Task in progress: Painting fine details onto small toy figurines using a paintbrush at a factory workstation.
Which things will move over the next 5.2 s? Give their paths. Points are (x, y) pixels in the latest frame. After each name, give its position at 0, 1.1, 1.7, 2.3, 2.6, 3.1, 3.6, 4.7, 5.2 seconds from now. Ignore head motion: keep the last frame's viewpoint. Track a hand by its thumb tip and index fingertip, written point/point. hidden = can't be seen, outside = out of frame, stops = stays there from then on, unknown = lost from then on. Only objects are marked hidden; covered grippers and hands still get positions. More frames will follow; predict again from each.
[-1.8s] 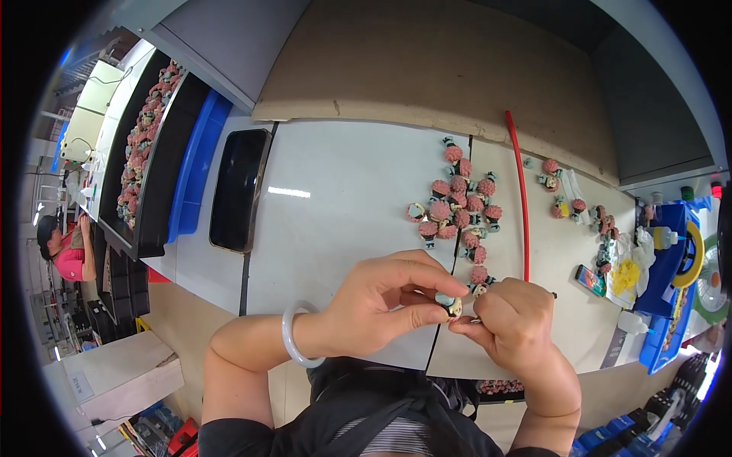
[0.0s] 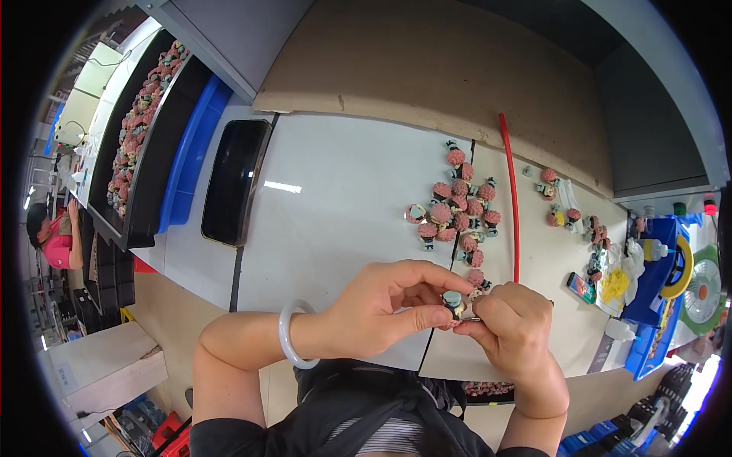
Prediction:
black-handled craft knife: (507, 313) (509, 316) (515, 317) (512, 316) (512, 319) (506, 319) (508, 321) (505, 320) (534, 259)
left hand: (441, 318)/(462, 288) (443, 321)/(464, 294) (444, 319)/(464, 294) (442, 332)/(466, 288) (445, 333)/(467, 291) (440, 333)/(463, 291) (442, 334)/(461, 290) (437, 338)/(459, 298) (440, 322)/(455, 279)
right hand: (446, 332)/(479, 312) (444, 341)/(482, 323) (447, 340)/(486, 318) (452, 329)/(485, 312) (455, 328)/(487, 326) (445, 327)/(482, 321) (448, 327)/(483, 324) (441, 337)/(477, 325) (496, 278)/(524, 276)

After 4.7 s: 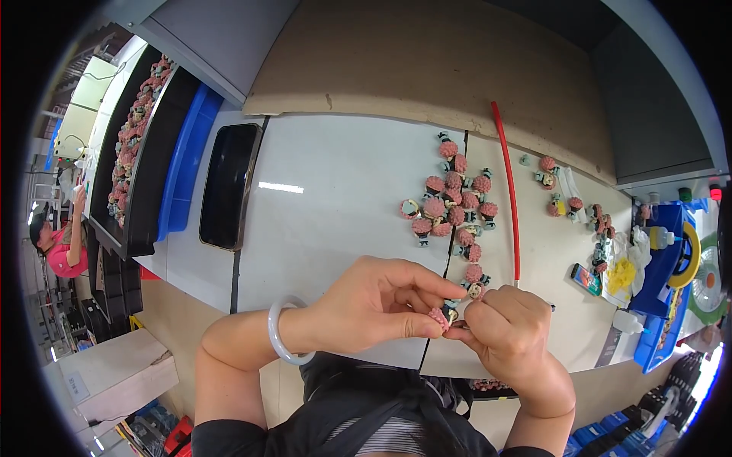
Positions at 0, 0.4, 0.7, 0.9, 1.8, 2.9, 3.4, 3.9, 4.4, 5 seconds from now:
pink-haired toy figurine: (446, 314) (449, 297) (439, 290) (444, 295) (448, 295) (449, 306) (448, 305) (448, 304) (445, 286) (434, 243)
long red paintbrush: (512, 201) (512, 201) (525, 203) (586, 360) (517, 199) (517, 199) (517, 199) (517, 199) (517, 199) (598, 203)
black-handled craft knife: (506, 316) (535, 251) (528, 270) (536, 319) (507, 307) (495, 314) (492, 315) (488, 314) (539, 253) (565, 256)
left hand: (433, 337)/(456, 294) (436, 320)/(451, 275) (434, 312)/(447, 272) (436, 309)/(449, 276) (439, 321)/(460, 273) (437, 329)/(457, 284) (436, 328)/(457, 286) (439, 327)/(460, 287) (435, 306)/(443, 268) (408, 261)/(410, 219)
right hand: (439, 335)/(476, 322) (496, 273)/(525, 270) (520, 267)/(535, 257) (550, 323)/(572, 324) (461, 310)/(478, 302) (442, 324)/(470, 314) (443, 324)/(466, 314) (445, 324)/(463, 318) (532, 258)/(548, 245) (553, 251)/(557, 246)

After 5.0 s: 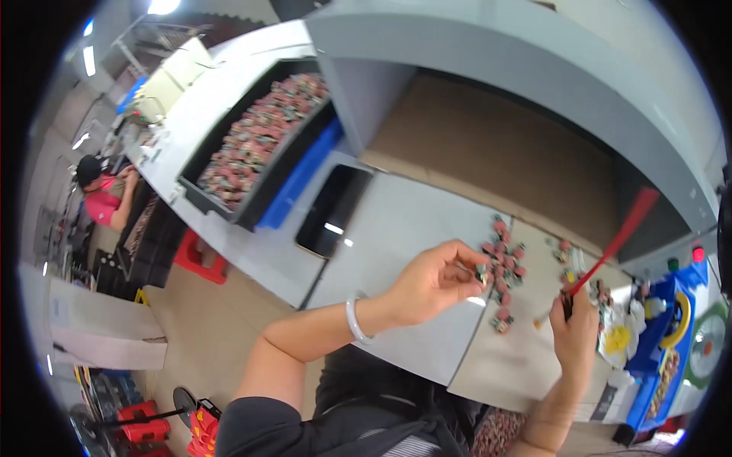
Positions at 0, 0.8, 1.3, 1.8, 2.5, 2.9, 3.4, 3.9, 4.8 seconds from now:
pink-haired toy figurine: (467, 252) (467, 244) (488, 323) (485, 327) (484, 327) (483, 332) stops
long red paintbrush: (595, 268) (542, 268) stops
black-handled craft knife: (567, 305) (551, 288) (510, 331) (508, 332) (522, 331) (524, 332) (519, 335) (518, 339) (515, 341)
left hand: (465, 285)/(472, 258) (458, 261)/(466, 247) (478, 334)/(488, 311) (480, 344)/(493, 314) (473, 348)/(494, 312) (473, 350)/(493, 320) stops
right hand: (559, 301)/(562, 298) (538, 286)/(545, 283) (481, 330)/(489, 319) (487, 334)/(486, 319) (485, 335)/(505, 326) (482, 339)/(504, 331) (483, 338)/(503, 334) (478, 345)/(504, 341) (476, 346)/(500, 340)

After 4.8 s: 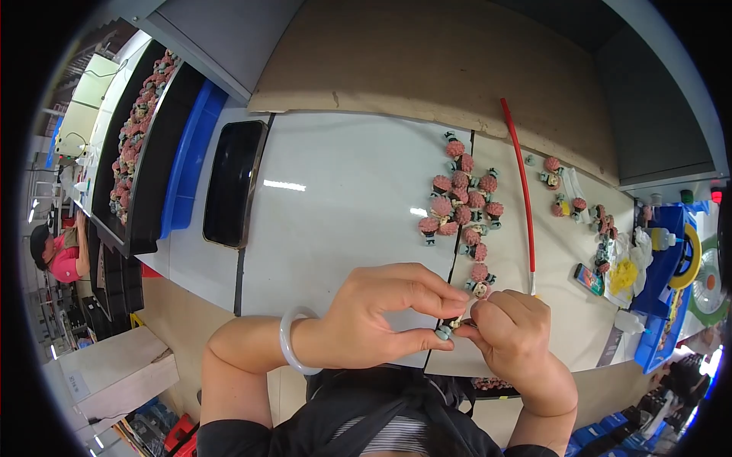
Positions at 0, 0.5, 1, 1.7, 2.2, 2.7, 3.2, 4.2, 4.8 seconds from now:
pink-haired toy figurine: (448, 325) (448, 324) (446, 324) (444, 325) (444, 326) (445, 333) (447, 331) (426, 309) (430, 285)
black-handled craft knife: (501, 320) (499, 317) (503, 318) (502, 318) (497, 319) (497, 323) (499, 322) (476, 314) (491, 292)
right hand: (449, 330)/(481, 320) (448, 329)/(478, 321) (449, 328)/(479, 321) (451, 326)/(479, 321) (448, 327)/(479, 322) (446, 336)/(479, 325) (446, 339)/(475, 325) (439, 319)/(470, 308) (466, 292)/(472, 277)

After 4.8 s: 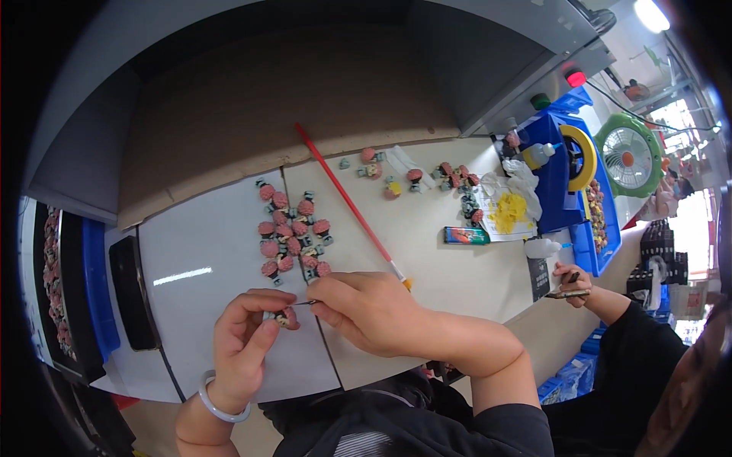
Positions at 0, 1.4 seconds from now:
pink-haired toy figurine: (281, 318) (308, 330)
black-handled craft knife: (341, 300) (365, 307)
left hand: (274, 324)/(275, 299) (313, 356)/(308, 307)
right hand: (318, 310)/(314, 296) (324, 343)/(348, 323)

